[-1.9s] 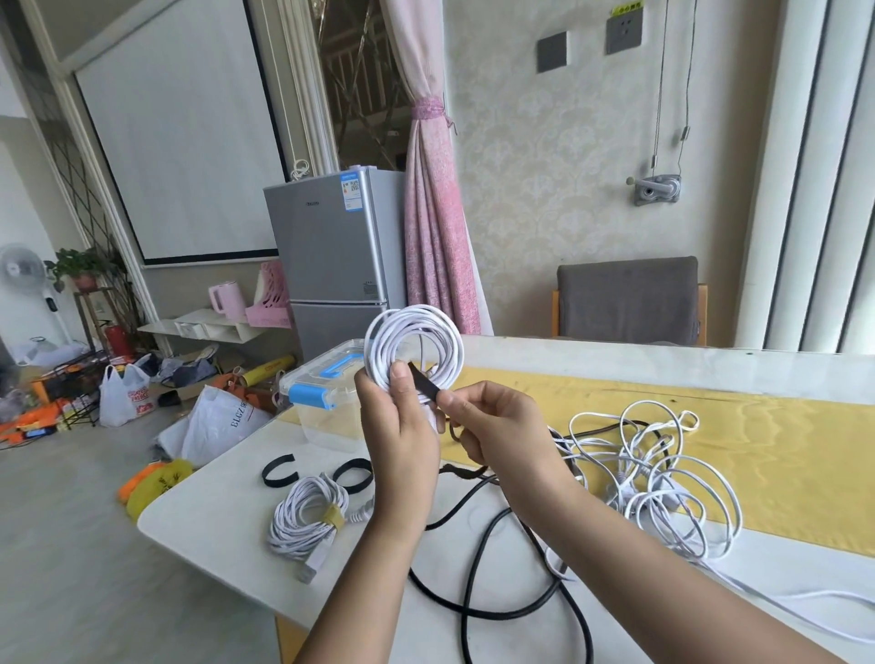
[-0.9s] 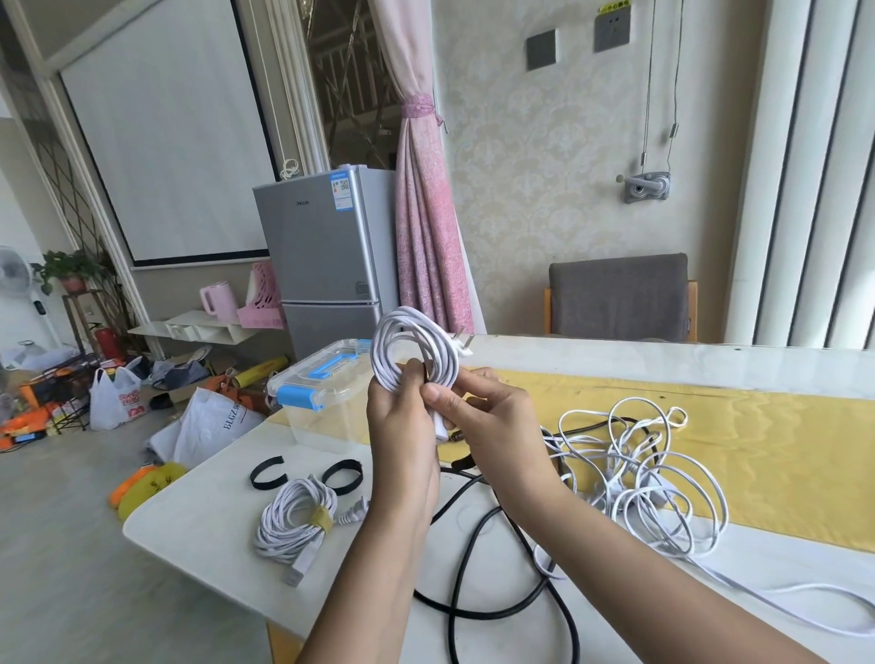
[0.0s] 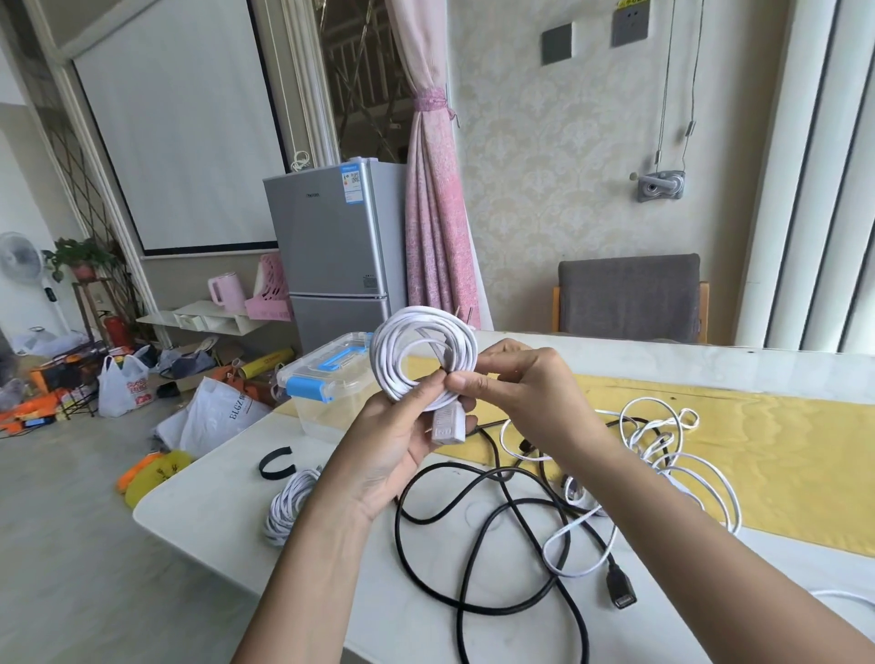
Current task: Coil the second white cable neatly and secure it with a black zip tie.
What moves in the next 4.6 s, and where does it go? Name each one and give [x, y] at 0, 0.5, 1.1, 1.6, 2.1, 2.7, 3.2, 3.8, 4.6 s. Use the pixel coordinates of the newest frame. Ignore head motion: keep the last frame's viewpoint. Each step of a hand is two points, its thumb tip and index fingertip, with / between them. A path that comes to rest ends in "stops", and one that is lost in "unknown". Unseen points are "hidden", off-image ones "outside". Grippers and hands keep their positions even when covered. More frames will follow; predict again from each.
coiled white extension cable: [424, 359] [430, 375] [446, 378] [454, 384] [457, 394] [464, 399] [469, 396] [472, 375] [483, 374]
black cable tie strap: [444, 370] [454, 401] [460, 395] [471, 401] [454, 406] [446, 403] [451, 401] [455, 388] [434, 412]
left hand: [446, 377]/[464, 370] [446, 399]/[476, 399] unknown
right hand: [448, 383]/[445, 384] [459, 403]/[450, 406] [471, 399]/[468, 409] [490, 414]/[485, 424] [468, 410]/[474, 418] [461, 414]/[467, 416] [467, 407]/[469, 406] [465, 382]/[474, 392] [455, 390]/[455, 376]

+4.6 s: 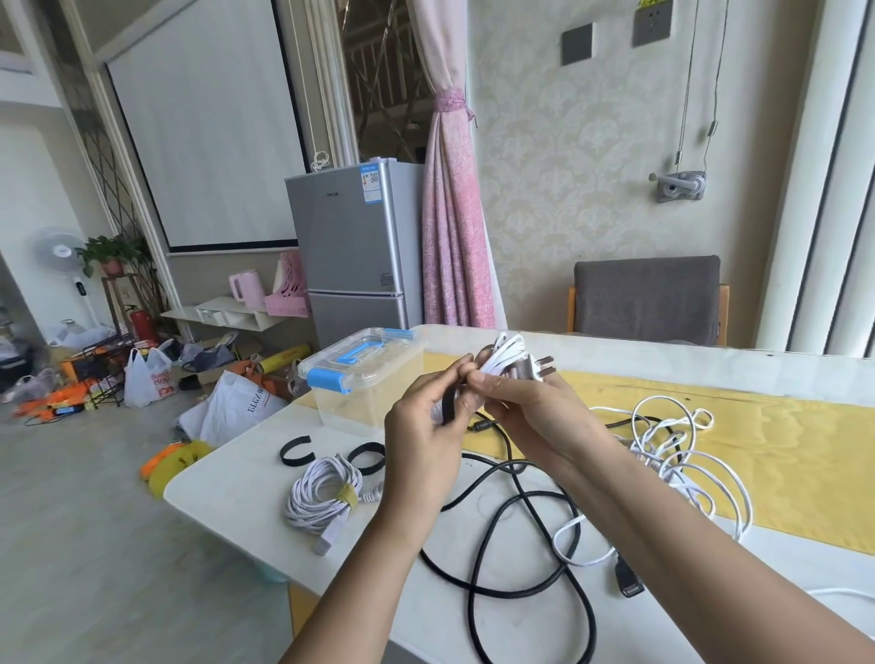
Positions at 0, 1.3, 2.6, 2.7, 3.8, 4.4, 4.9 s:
coiled white extension cable: [498, 366] [480, 372] [470, 381] [466, 376] [488, 385] [312, 405] [299, 469]
black cable tie strap: [450, 401] hidden [457, 383] [453, 384] hidden [286, 414] [263, 487]
left hand: [481, 385]/[469, 349] [479, 394]/[474, 391] [460, 391]/[474, 372] [460, 390]/[468, 369] [473, 424]/[470, 391] [292, 423]/[297, 421] [251, 493]/[258, 510]
right hand: [470, 381]/[470, 367] [441, 387]/[479, 419] [466, 388]/[506, 387] [464, 385]/[500, 383] [456, 419]/[474, 433] [477, 456]/[463, 425] [549, 436]/[536, 421]

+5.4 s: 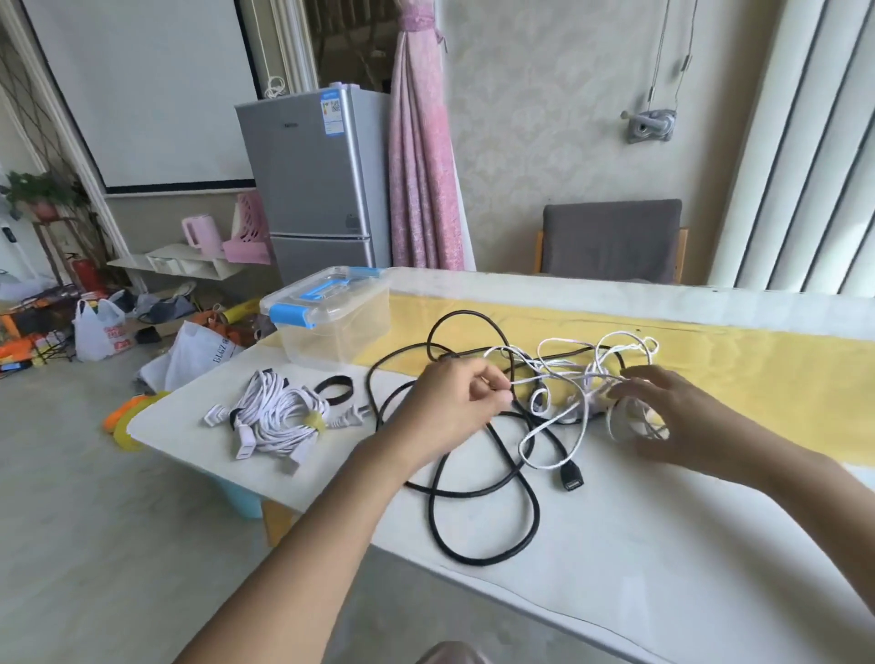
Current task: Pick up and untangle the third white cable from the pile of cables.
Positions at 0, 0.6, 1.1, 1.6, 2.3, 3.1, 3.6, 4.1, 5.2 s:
long tangled white cable: [585, 387] [647, 362] [672, 346] [658, 346] [635, 348] [651, 362] [612, 333] [649, 390] [609, 365]
left hand: [524, 400]/[522, 394] [632, 402]/[631, 362] [605, 389]/[602, 379] [613, 332]/[616, 348] [521, 340]/[549, 321] [654, 419]/[651, 417] [515, 328]/[534, 312] [626, 384]/[634, 370] [533, 339]/[546, 320]
right hand: [629, 445]/[604, 393] [733, 367]/[726, 384] [841, 369]/[834, 349] [627, 401]/[646, 365] outside [655, 398]/[682, 431] outside [690, 371]/[669, 354] outside

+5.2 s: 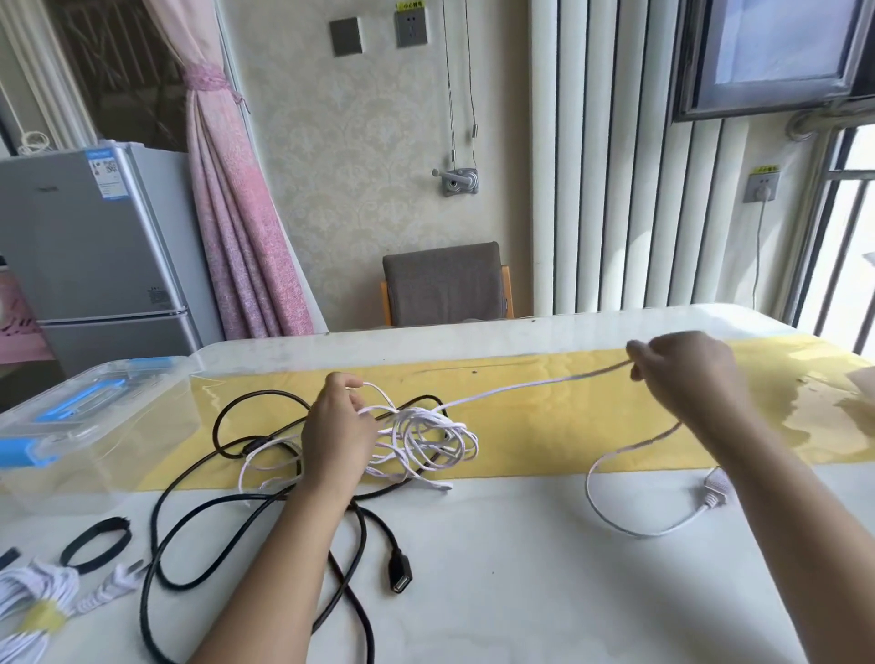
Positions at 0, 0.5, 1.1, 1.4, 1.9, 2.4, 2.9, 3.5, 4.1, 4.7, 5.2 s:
long tangled white cable: [417, 438] [458, 474] [505, 425] [469, 420] [473, 432] [496, 443] [471, 419] [473, 421] [491, 447] [474, 429] [405, 399]
left hand: [353, 414]/[364, 389] [479, 428]/[479, 425] [526, 444]/[511, 403] [490, 402]/[473, 403] [482, 431]/[477, 408] [505, 454]/[477, 441] [456, 379]/[471, 384] [442, 385]/[435, 373] [483, 397]/[486, 434] [451, 370]/[455, 412] [320, 343]/[322, 365]
right hand: [645, 363]/[641, 381] [478, 442]/[481, 473] [518, 348]/[552, 383] [481, 373]/[517, 400] [493, 420]/[542, 402] [528, 408]/[568, 410] [567, 356]/[595, 393] [518, 389]/[500, 404] [505, 431]/[514, 440] [513, 399]/[525, 417] [602, 315]/[616, 333]

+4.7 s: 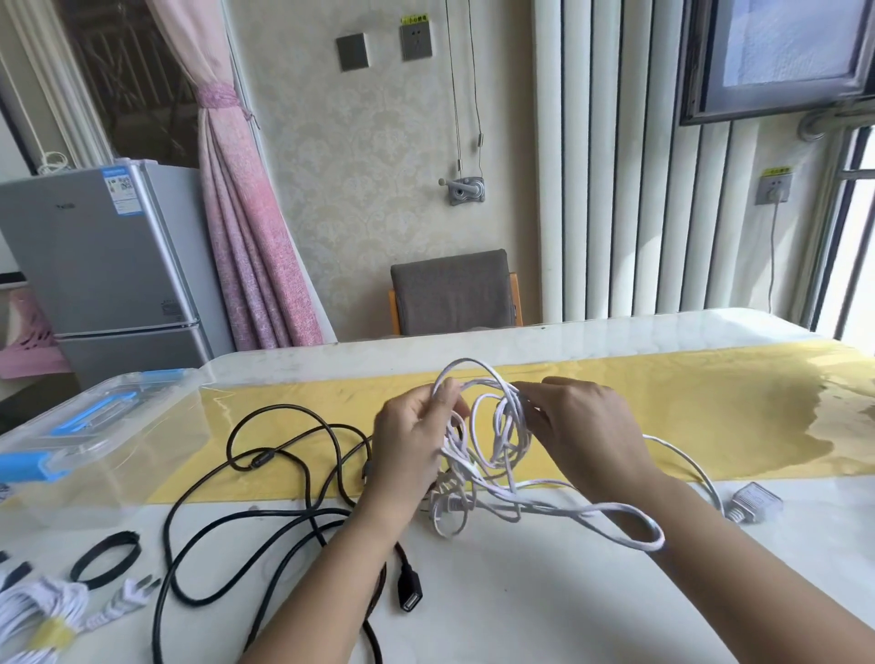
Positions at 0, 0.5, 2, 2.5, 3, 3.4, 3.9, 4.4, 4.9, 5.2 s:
long tangled white cable: [484, 441] [414, 411] [485, 424] [460, 414] [431, 415] [437, 424] [440, 428] [417, 439] [433, 430] [436, 438]
left hand: [460, 380]/[465, 423] [328, 354]/[330, 376] [537, 412]/[532, 423] [444, 414]/[452, 374] [430, 432]/[439, 368] [462, 450]/[459, 362] [453, 426]/[454, 401] [366, 401]/[375, 388] [436, 409]/[454, 413] [425, 403]/[443, 411]
right hand: [524, 410]/[536, 427] [614, 323]/[629, 340] [580, 353]/[544, 358] [672, 318]/[652, 309] [620, 399]/[620, 324] [531, 372]/[536, 383] [519, 394]/[529, 427] [748, 345]/[718, 349] [471, 468]/[469, 439] [534, 346]/[557, 401]

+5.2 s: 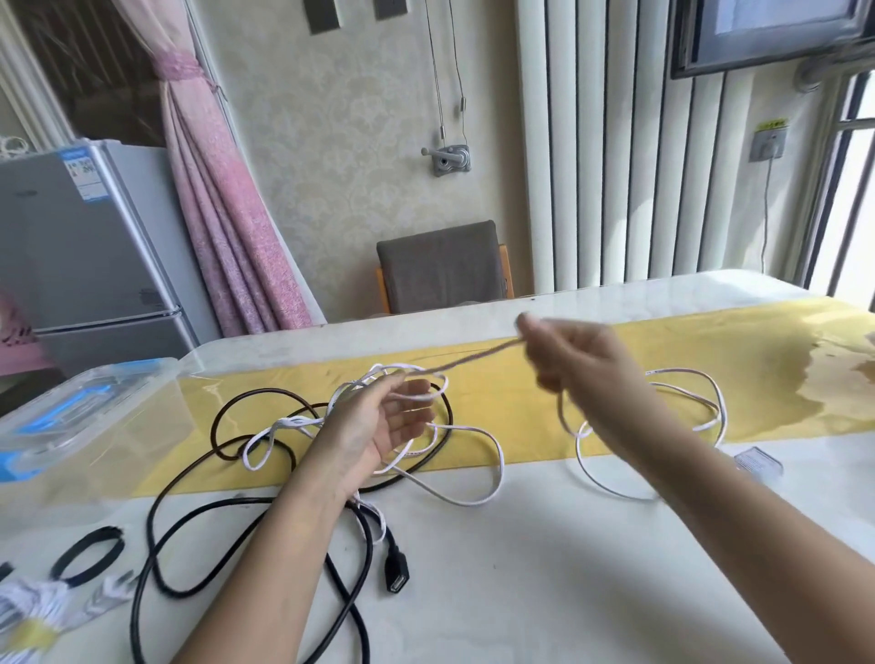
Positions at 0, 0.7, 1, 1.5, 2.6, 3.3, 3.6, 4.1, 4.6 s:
long tangled white cable: [417, 418] [422, 429] [426, 427] [425, 401] [411, 405] [430, 418] [441, 421] [462, 408] [439, 425]
left hand: [407, 382]/[426, 389] [406, 371]/[409, 357] [394, 349]/[403, 360] [394, 332]/[417, 306] [394, 402]/[406, 322] [423, 411]/[435, 327] [434, 402]/[458, 316] [444, 396]/[463, 371] [413, 436]/[457, 389]
right hand: [514, 316]/[539, 373] [485, 404]/[472, 385] [500, 336]/[501, 381] [598, 287]/[584, 328] [604, 273]/[601, 318] [429, 429]/[441, 477] [445, 407]/[436, 437] [490, 369]/[477, 395] [483, 398]/[517, 435]

